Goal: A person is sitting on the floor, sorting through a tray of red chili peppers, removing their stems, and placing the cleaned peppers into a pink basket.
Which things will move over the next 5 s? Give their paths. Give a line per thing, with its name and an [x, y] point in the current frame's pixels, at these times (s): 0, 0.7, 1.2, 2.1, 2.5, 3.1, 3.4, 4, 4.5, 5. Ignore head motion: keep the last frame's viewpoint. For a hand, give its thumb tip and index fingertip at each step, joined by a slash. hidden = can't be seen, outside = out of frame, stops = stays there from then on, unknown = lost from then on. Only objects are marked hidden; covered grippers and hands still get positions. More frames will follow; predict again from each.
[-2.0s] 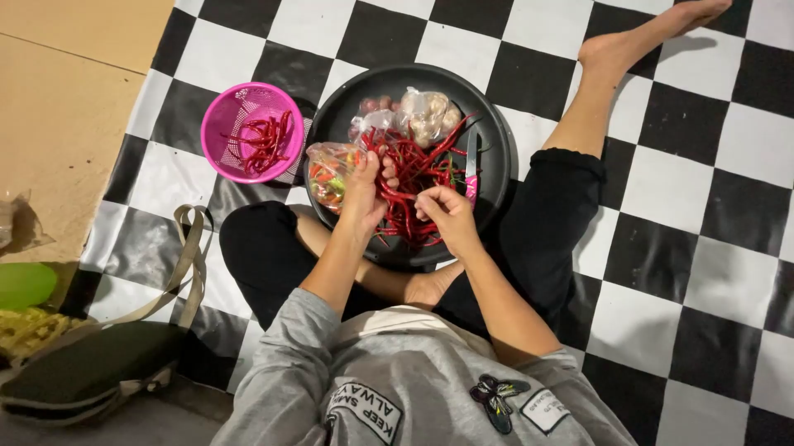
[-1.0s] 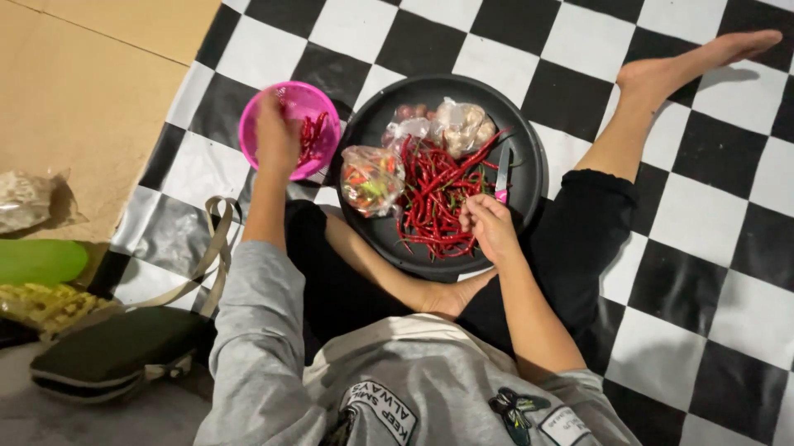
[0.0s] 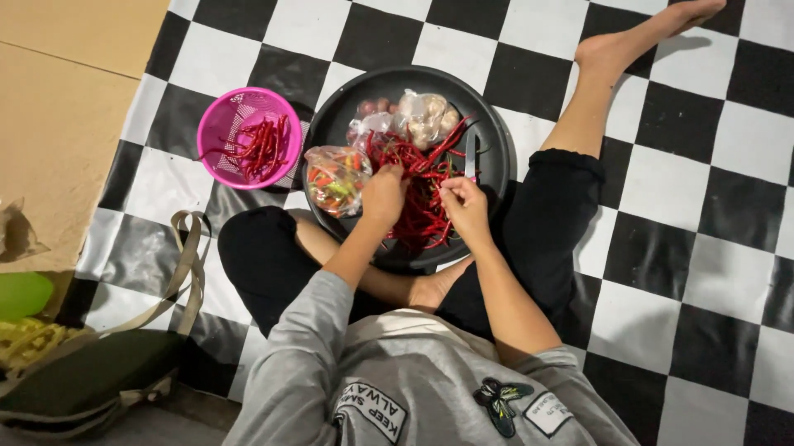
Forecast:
red chili pepper: hidden [399, 177] [344, 158] hidden hidden hidden hidden hidden hidden hidden
red chili pepper: hidden hidden hidden [408, 176] [416, 188] [422, 194] [349, 139] hidden hidden hidden
left hand: [407, 185]/[400, 177] [397, 171]/[392, 177] [345, 152]/[343, 163] [419, 181]/[408, 176] [422, 195]/[417, 186] [425, 201]/[421, 191] [349, 142]/[350, 141] [263, 144]/[229, 124] [406, 188]/[396, 191] [398, 176]/[394, 174]
right hand: [444, 190]/[442, 184] [423, 195]/[418, 197] [418, 209]/[415, 217] [433, 201]/[431, 199] [446, 189]/[442, 184] [448, 186]/[448, 188] [443, 189]/[443, 191] [435, 204]/[433, 197] stops

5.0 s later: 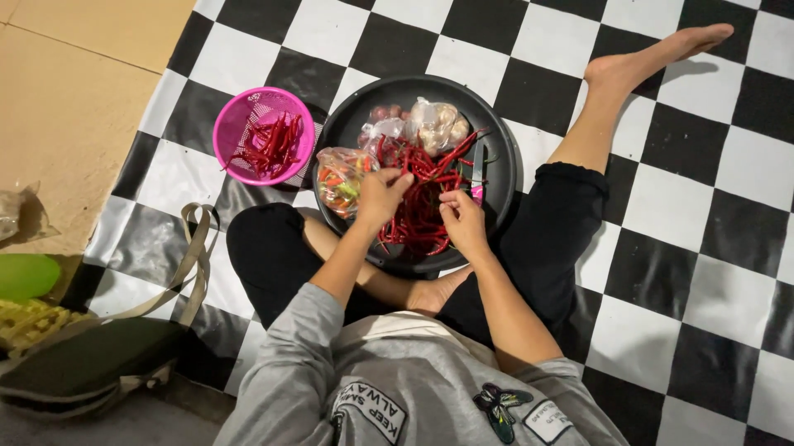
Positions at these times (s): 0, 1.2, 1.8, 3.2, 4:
red chili pepper: [404, 171] [348, 154] hidden hidden hidden
red chili pepper: hidden hidden hidden [388, 168] [406, 206]
left hand: [407, 178]/[404, 176] [329, 142]/[336, 143] [386, 182]/[381, 176] [391, 176]/[384, 170] [405, 189]/[405, 192]
right hand: [443, 207]/[441, 199] [441, 200]/[439, 203] [440, 205]/[441, 200] [439, 204]/[442, 178] [414, 217]/[411, 222]

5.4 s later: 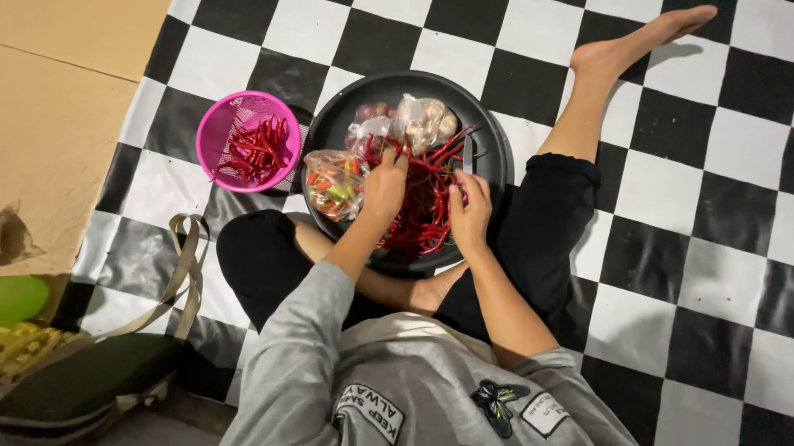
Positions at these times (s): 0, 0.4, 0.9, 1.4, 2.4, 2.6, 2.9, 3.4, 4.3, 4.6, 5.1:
red chili pepper: [402, 154] [414, 179] [406, 185] hidden hidden hidden hidden hidden hidden hidden hidden
bunch of red chili peppers: hidden hidden hidden hidden [407, 147] [401, 160] [405, 180] [415, 191] [415, 195] [403, 188] [411, 189]
left hand: [401, 166]/[401, 164] [406, 184]/[400, 181] [395, 191]/[387, 186] [270, 134]/[264, 138] [399, 153]/[399, 149] [393, 175]/[388, 169] [400, 190]/[396, 190] [406, 203]/[404, 209] [404, 202]/[400, 199] [392, 197]/[389, 188] [401, 196]/[397, 188]
right hand: [452, 187]/[454, 172] [437, 183]/[440, 183] [438, 173]/[439, 183] [439, 183]/[442, 184] [445, 190]/[441, 184] [444, 191]/[441, 185] [443, 192]/[439, 187] [449, 186]/[440, 181] [432, 192]/[433, 189] [452, 180]/[455, 181] [430, 189]/[428, 189]

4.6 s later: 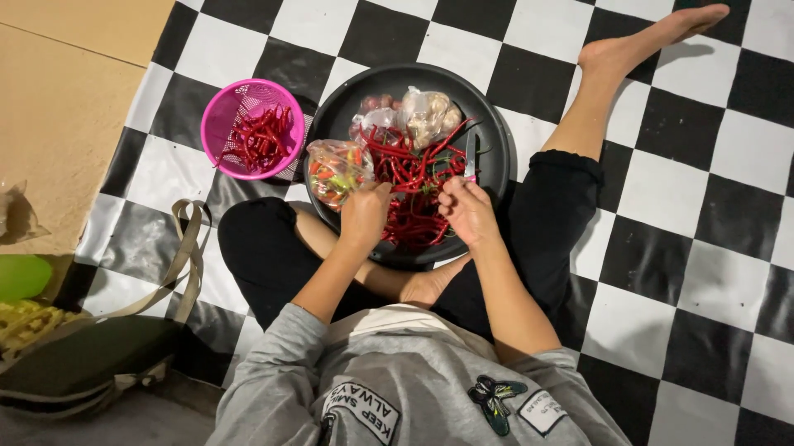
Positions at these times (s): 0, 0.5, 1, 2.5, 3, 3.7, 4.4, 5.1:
bunch of red chili peppers: [402, 188] [410, 189] [288, 116] hidden hidden hidden hidden hidden
red chili pepper: hidden hidden hidden hidden hidden [396, 165] [416, 187] hidden
left hand: [391, 197]/[388, 188] [400, 197]/[396, 189] [284, 127]/[279, 129] [354, 160]/[357, 157] [358, 142]/[351, 141] [400, 172]/[390, 166] [412, 194]/[403, 188] [270, 132]/[263, 128]
right hand: [452, 181]/[455, 182] [430, 190]/[428, 189] [433, 200]/[440, 185] [450, 184]/[448, 192] [436, 200]/[439, 194] [438, 199]/[440, 193] [425, 189]/[429, 187] [455, 177]/[454, 174]

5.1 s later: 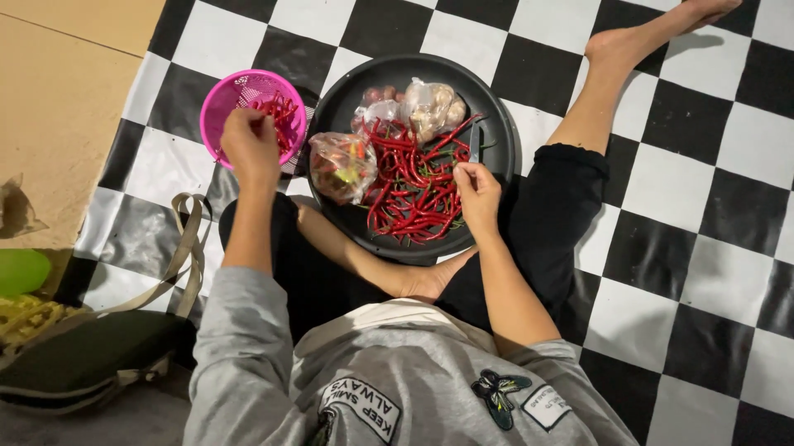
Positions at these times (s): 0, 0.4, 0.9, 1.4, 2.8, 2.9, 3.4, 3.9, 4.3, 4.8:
bunch of red chili peppers: hidden hidden [420, 177] [405, 150] [419, 186] [421, 184] [422, 195] [295, 112] hidden hidden
left hand: [270, 120]/[262, 115] [381, 175]/[377, 171] [427, 191]/[426, 181] [402, 148]/[406, 136] [414, 187]/[417, 198] [414, 191]/[418, 201] [420, 198]/[422, 207] [290, 100]/[290, 86] [386, 154]/[390, 152] [426, 179]/[424, 173]
right hand: [456, 170]/[455, 167] [439, 183]/[446, 169] [445, 174]/[452, 168] [449, 175]/[456, 173] [443, 179]/[443, 177] [436, 183]/[436, 171] [442, 181]/[439, 190] [458, 177]/[458, 181] [447, 185]/[452, 175] [455, 180]/[456, 172]

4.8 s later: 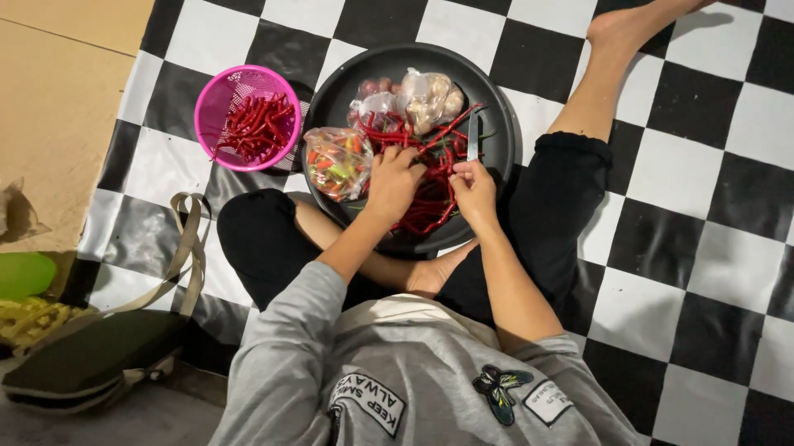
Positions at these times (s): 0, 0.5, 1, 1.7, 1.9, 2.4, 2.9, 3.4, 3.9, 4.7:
bunch of red chili peppers: [411, 154] [415, 177] [419, 184] [414, 178] [416, 179] [382, 146] hidden hidden hidden hidden
long red chili peppers: hidden hidden hidden hidden hidden hidden hidden [395, 196] [397, 202] [415, 193]
left hand: [424, 177]/[423, 171] [407, 190]/[407, 188] [409, 197]/[410, 206] [405, 188]/[402, 186] [405, 193]/[399, 181] [375, 163]/[369, 159] [303, 127]/[291, 102] [382, 196]/[381, 198] [396, 214]/[389, 212] [396, 211]/[400, 217]
right hand: [455, 177]/[455, 169] [436, 181]/[435, 171] [431, 185]/[433, 178] [436, 180]/[441, 164] [437, 179]/[435, 177] [453, 169]/[452, 171] [442, 180]/[442, 176] [443, 181]/[444, 174] [429, 189]/[428, 171] [433, 183]/[428, 176]

